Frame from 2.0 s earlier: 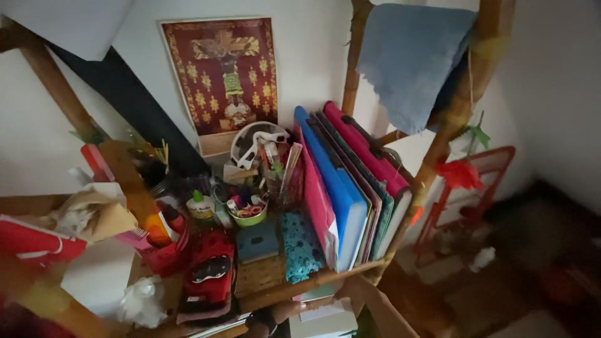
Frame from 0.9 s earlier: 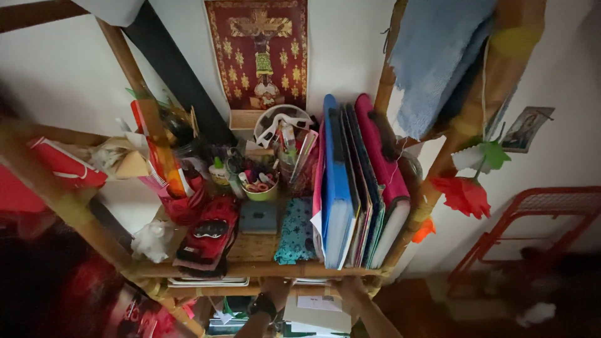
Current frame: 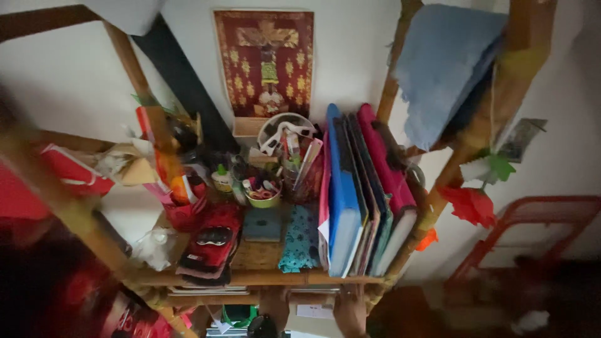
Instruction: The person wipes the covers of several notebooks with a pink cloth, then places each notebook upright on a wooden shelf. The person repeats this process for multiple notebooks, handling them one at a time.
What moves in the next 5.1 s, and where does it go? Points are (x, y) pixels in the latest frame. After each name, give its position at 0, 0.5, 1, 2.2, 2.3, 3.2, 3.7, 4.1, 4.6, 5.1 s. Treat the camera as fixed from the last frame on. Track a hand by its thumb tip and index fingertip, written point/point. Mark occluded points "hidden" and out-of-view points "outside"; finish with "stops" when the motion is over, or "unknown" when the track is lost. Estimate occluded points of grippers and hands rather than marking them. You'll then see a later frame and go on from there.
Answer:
left hand: (288, 293)/(288, 283) (252, 323)/(254, 314) outside/(175, 335) outside outside outside outside outside outside outside
right hand: (337, 294)/(340, 280) (278, 331)/(274, 319) outside/(183, 337) (62, 319)/(48, 316) (64, 321)/(53, 317) outside outside outside outside outside

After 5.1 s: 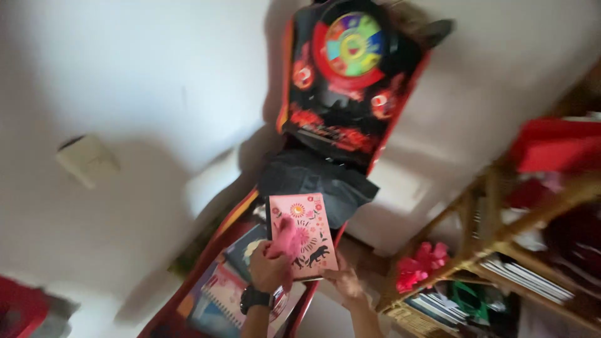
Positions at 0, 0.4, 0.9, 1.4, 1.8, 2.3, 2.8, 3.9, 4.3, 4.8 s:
pink floral notebook with black panthers: (302, 236) (383, 229) (482, 265) (533, 266) (543, 270) (547, 263) (517, 252) (497, 245) (506, 246) (527, 256)
pink cloth: (286, 239) (357, 236) (453, 254) (600, 253) (558, 222) (557, 245) (589, 243) (595, 243) (588, 228) (520, 189)
left hand: (287, 254)/(274, 244) (336, 235)/(329, 223) (388, 244)/(375, 229) (469, 249)/(466, 219) (450, 219)/(451, 203) (452, 241)/(458, 228) (473, 240)/(482, 223) (476, 242)/(484, 225) (480, 226)/(481, 212) (438, 193)/(433, 180)
right hand: (321, 269)/(321, 247) (387, 251)/(393, 229) (444, 273)/(442, 244) (468, 274)/(465, 247) (480, 281)/(477, 254) (488, 272)/(480, 246) (470, 268)/(465, 239) (455, 261)/(459, 236) (458, 261)/(464, 237) (471, 265)/(467, 240)

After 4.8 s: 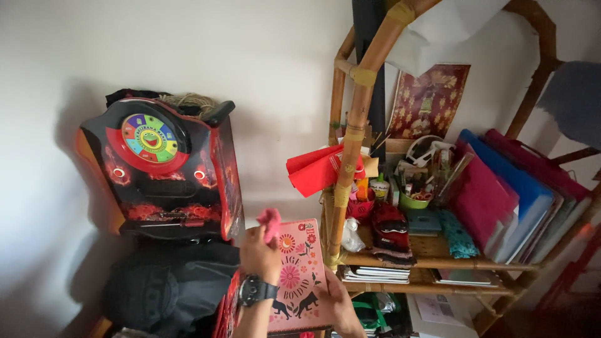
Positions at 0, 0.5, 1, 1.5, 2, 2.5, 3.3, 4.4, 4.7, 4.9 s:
pink floral notebook with black panthers: (291, 276) (292, 275) (293, 272) (296, 266) (305, 263) (304, 267) (317, 257) (322, 254) stops
pink cloth: (270, 224) (312, 225) (275, 223) (314, 237) (276, 244) (272, 243) (291, 256) (291, 262) (287, 252) (290, 246)
left hand: (275, 236)/(266, 226) (312, 238)/(308, 225) (279, 236)/(271, 224) (311, 251)/(307, 242) (279, 244)/(269, 237) (274, 244)/(266, 238) (288, 267)/(288, 258) (291, 264)/(283, 250) (283, 258)/(279, 244) (289, 254)/(284, 239)
right hand: (317, 287)/(315, 264) (317, 289)/(318, 263) (315, 285)/(314, 260) (320, 282)/(320, 261) (328, 282)/(326, 255) (325, 284)/(323, 261) (337, 272)/(333, 256) (342, 270)/(338, 254) (332, 278)/(329, 266) (336, 275)/(328, 259)

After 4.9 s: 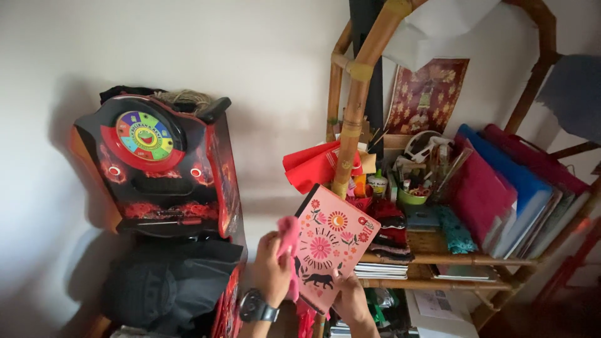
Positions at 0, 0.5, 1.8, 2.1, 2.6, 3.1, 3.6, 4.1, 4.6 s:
pink floral notebook with black panthers: (324, 248) (334, 245) (336, 255) (324, 268) (322, 272) (326, 283) (311, 283) (296, 288) (309, 287)
pink cloth: (288, 241) (309, 253) (315, 259) (292, 249) (296, 271) (311, 283) (283, 264) (318, 244) (292, 236)
left hand: (287, 249)/(282, 235) (304, 268)/(304, 253) (316, 273)/(311, 259) (293, 243)/(288, 238) (293, 254)/(307, 249) (309, 275)/(301, 269) (285, 259)/(274, 254) (314, 258)/(320, 232) (288, 245)/(294, 221)
right hand: (335, 271)/(326, 254) (353, 260)/(336, 253) (355, 269)/(346, 264) (347, 279)/(337, 270) (334, 273)/(324, 274) (347, 282)/(331, 274) (329, 293)/(328, 273) (318, 297)/(319, 271) (326, 291)/(328, 275)

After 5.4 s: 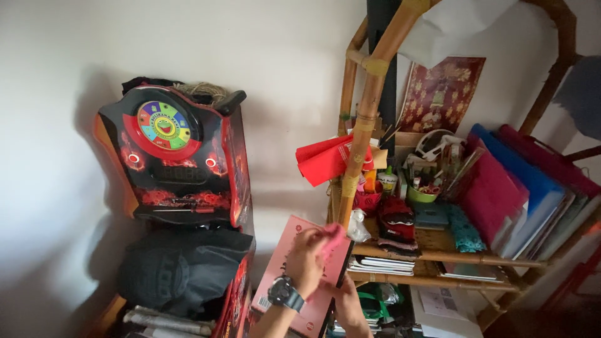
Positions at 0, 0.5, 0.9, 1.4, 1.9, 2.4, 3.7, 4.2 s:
pink floral notebook with black panthers: (302, 276) (306, 277) (305, 268) (319, 268) (313, 261) (313, 261) (310, 257) (297, 263)
pink cloth: (332, 238) (291, 245) (341, 263) (295, 260) (285, 254) (303, 239) (320, 266) (334, 255)
left hand: (319, 250)/(329, 234) (289, 251)/(286, 238) (336, 274)/(338, 258) (298, 255)/(295, 246) (287, 246)/(280, 235) (300, 248)/(297, 232) (311, 269)/(322, 265) (315, 263)/(334, 252)
right hand: (323, 283)/(325, 264) (331, 271)/(326, 265) (348, 275)/(334, 269) (359, 268)/(336, 262) (330, 285)/(331, 256) (328, 285)/(329, 257) (329, 280)/(329, 252) (320, 285)/(322, 255)

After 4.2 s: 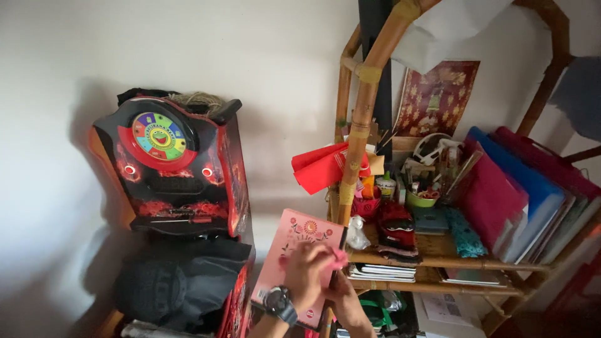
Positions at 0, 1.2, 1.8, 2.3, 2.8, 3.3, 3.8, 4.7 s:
pink floral notebook with black panthers: (299, 268) (321, 254) (311, 248) (292, 259) (283, 280) (289, 286) (294, 278) (337, 241)
pink cloth: (335, 259) (302, 263) (296, 275) (246, 269) (237, 249) (279, 243) (250, 237) (275, 269)
left hand: (316, 267)/(335, 256) (284, 270)/(302, 261) (286, 277)/(295, 275) (238, 261)/(234, 253) (228, 242)/(230, 234) (270, 251)/(277, 240) (239, 233)/(240, 222) (271, 253)/(270, 244)
right hand: (322, 290)/(324, 259) (332, 279)/(337, 251) (324, 278)/(329, 249) (311, 287)/(309, 257) (302, 295)/(298, 278) (304, 294)/(305, 276) (313, 286)/(311, 274) (348, 267)/(353, 248)

